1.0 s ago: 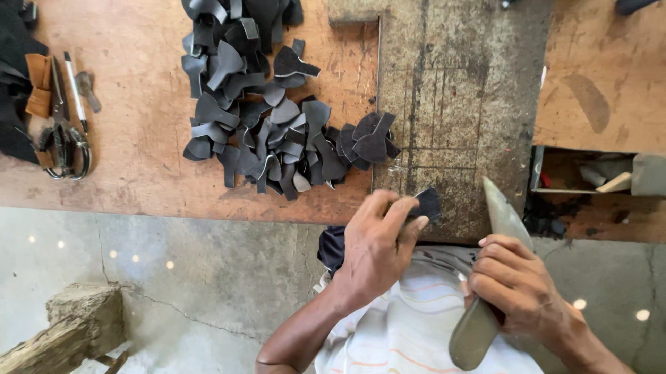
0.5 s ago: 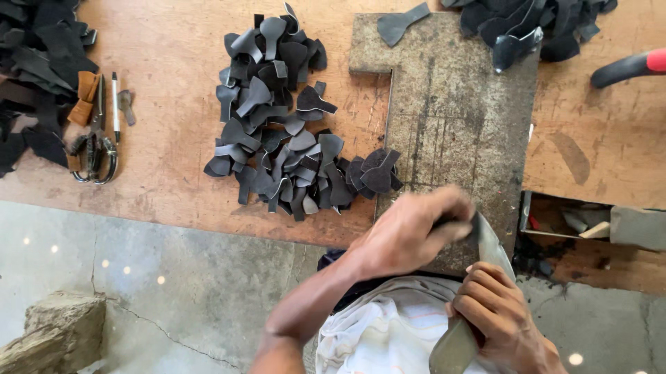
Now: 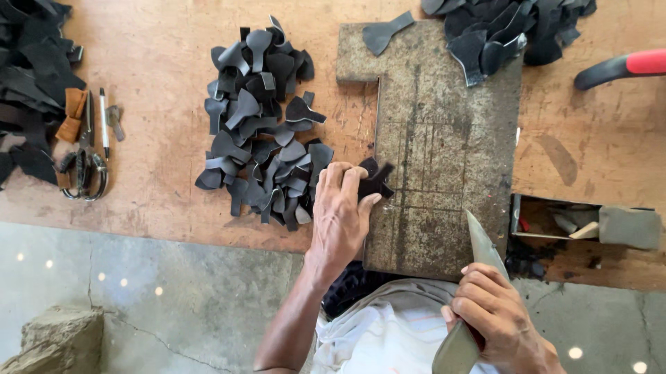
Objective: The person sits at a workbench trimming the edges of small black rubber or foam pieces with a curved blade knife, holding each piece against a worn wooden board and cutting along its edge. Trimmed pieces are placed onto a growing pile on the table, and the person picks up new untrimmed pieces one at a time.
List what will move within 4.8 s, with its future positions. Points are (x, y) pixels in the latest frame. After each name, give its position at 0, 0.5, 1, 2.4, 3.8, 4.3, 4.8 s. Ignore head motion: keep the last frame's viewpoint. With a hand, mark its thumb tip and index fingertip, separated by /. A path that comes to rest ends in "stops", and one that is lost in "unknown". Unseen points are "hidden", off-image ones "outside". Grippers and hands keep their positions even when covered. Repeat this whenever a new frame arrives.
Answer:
curved blade knife: (488, 261) (524, 284) (501, 278) (462, 306) (480, 309) (461, 299) (462, 299)
black flared rubber piece: (375, 181) (424, 221) (426, 236) (426, 261) (450, 252) (458, 258) (452, 250)
left hand: (376, 197)/(365, 173) (433, 229)/(430, 218) (435, 246)/(432, 242) (419, 263)/(435, 282) (445, 261)/(452, 280) (447, 275)/(458, 285) (443, 263)/(450, 274)
right hand: (441, 309)/(457, 312) (475, 320)/(489, 328) (450, 325)/(469, 324) outside/(422, 346) outside/(460, 368) outside/(456, 363) (442, 368)/(440, 359)

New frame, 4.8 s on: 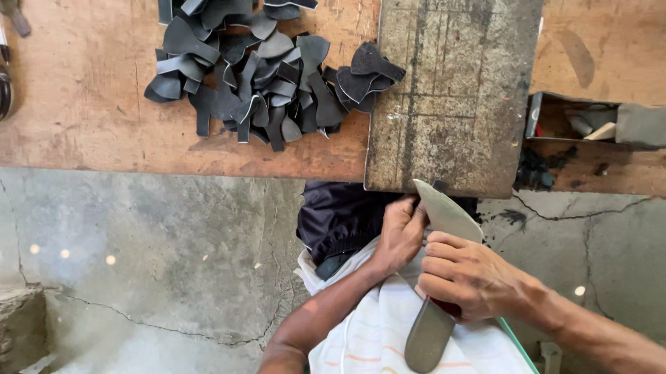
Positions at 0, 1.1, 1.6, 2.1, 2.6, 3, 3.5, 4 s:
curved blade knife: (455, 229) (441, 222) (463, 239) (451, 231) (451, 229) (459, 231) (457, 226) (442, 220)
black flared rubber piece: (438, 187) (449, 197) (444, 193) (451, 205) (442, 195) stops
left hand: (429, 200)/(434, 212) (442, 226)/(446, 226) (436, 205)/(438, 220) (439, 224)/(444, 234) (430, 212)/(437, 223) (435, 204)/(440, 213) (435, 206)/(439, 214) (436, 223)/(439, 225)
right hand: (433, 298)/(434, 288) (435, 296)/(434, 280) (445, 311)/(441, 293) (444, 303)/(439, 289) (438, 298)/(437, 282) (437, 296)/(439, 283) (441, 295)/(441, 282) (438, 290)/(434, 274)

